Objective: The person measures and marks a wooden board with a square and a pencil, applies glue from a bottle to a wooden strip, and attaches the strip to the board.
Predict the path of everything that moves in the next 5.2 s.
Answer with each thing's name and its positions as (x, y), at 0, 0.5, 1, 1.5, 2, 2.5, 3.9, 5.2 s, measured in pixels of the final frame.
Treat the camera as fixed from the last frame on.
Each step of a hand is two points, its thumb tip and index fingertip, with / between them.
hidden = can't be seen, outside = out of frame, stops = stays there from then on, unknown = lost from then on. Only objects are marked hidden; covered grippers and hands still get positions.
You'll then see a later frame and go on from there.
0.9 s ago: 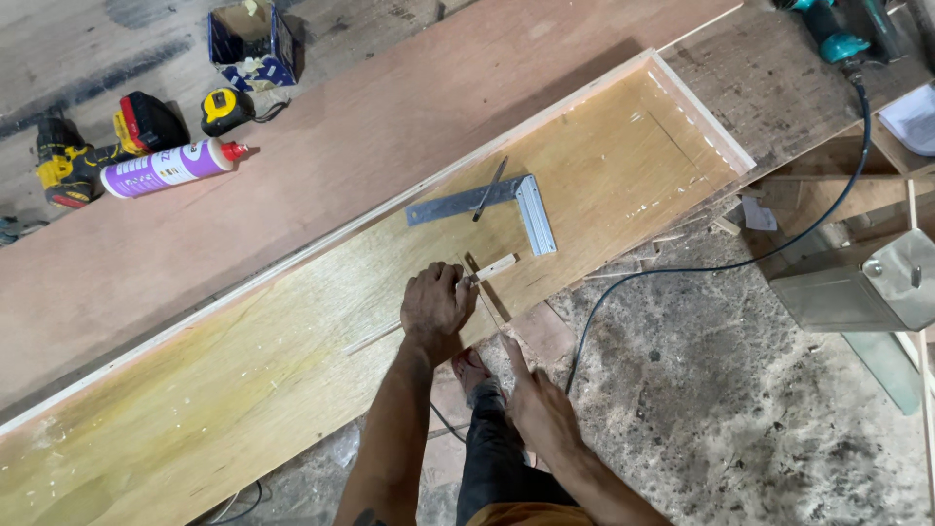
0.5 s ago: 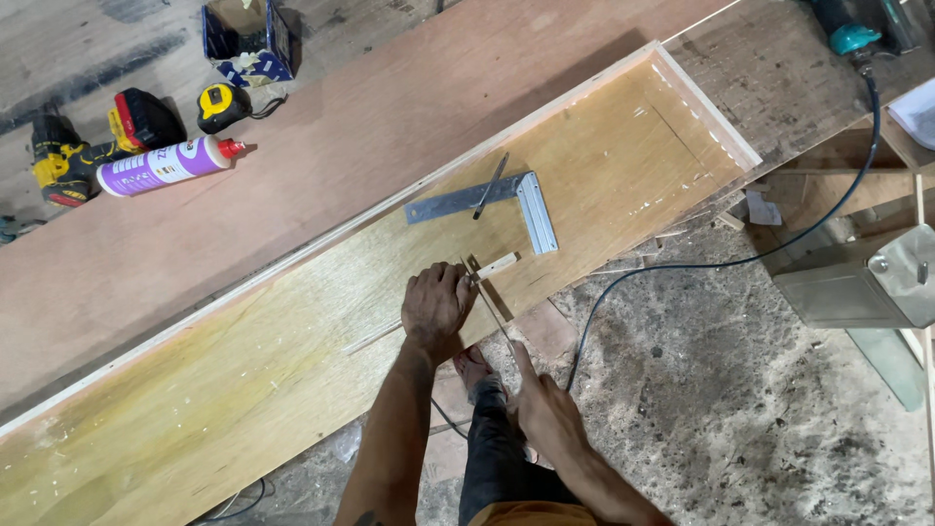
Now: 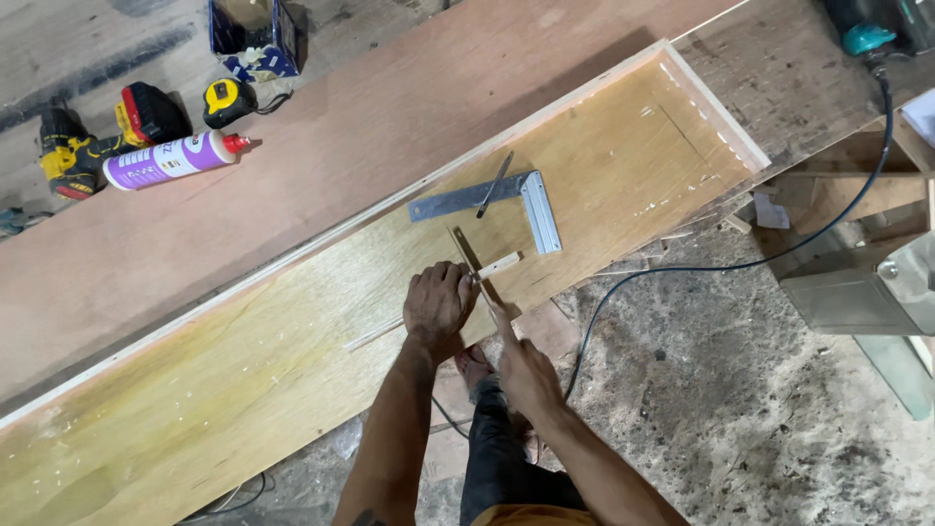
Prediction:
hand saw with wooden handle: (489, 295) (489, 298) (488, 297) (490, 299) (482, 282) (486, 299) (498, 336) (495, 315)
left hand: (473, 276)/(460, 274) (469, 278)/(458, 277) (461, 266)/(461, 266) (466, 272)/(458, 264) (472, 271)/(461, 271) (472, 272)/(464, 269) (480, 305)/(475, 284) (485, 304)/(476, 286)
right hand: (509, 364)/(504, 315) (507, 361)/(500, 313) (506, 357)/(494, 306) (508, 364)/(501, 313) (495, 347)/(493, 295) (506, 361)/(502, 311) (503, 403)/(511, 357) (501, 371)/(507, 327)

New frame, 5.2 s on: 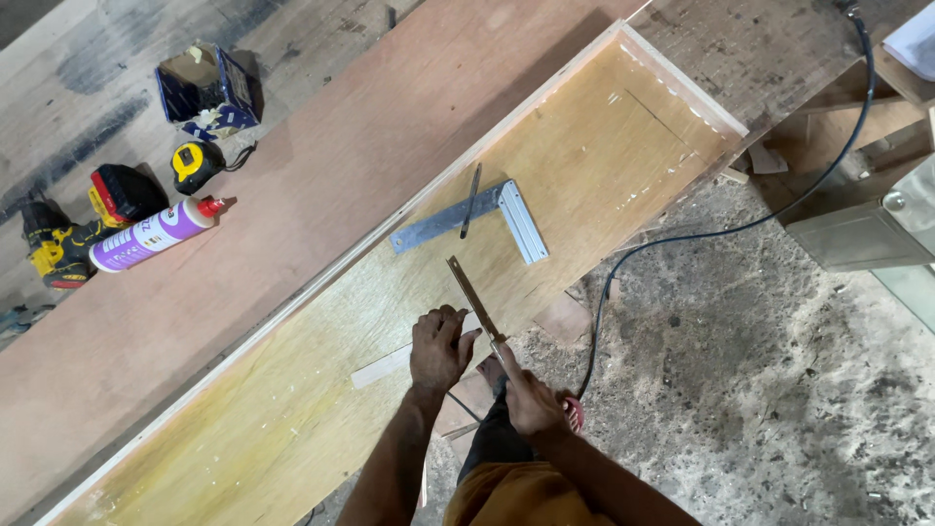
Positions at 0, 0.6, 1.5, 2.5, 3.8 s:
hand saw with wooden handle: (494, 335) (493, 316) (474, 307) stops
short pale wooden strip: (415, 352) (438, 329) (586, 256) (414, 292) (369, 320)
left hand: (479, 333)/(468, 315) (442, 324)/(431, 305) (598, 258)/(588, 257) (392, 354)/(396, 343) (184, 237)/(165, 221)
right hand: (509, 391)/(507, 346) (520, 367)/(513, 325) (621, 302)/(616, 270) (497, 316)/(491, 305) (501, 345)/(500, 334)

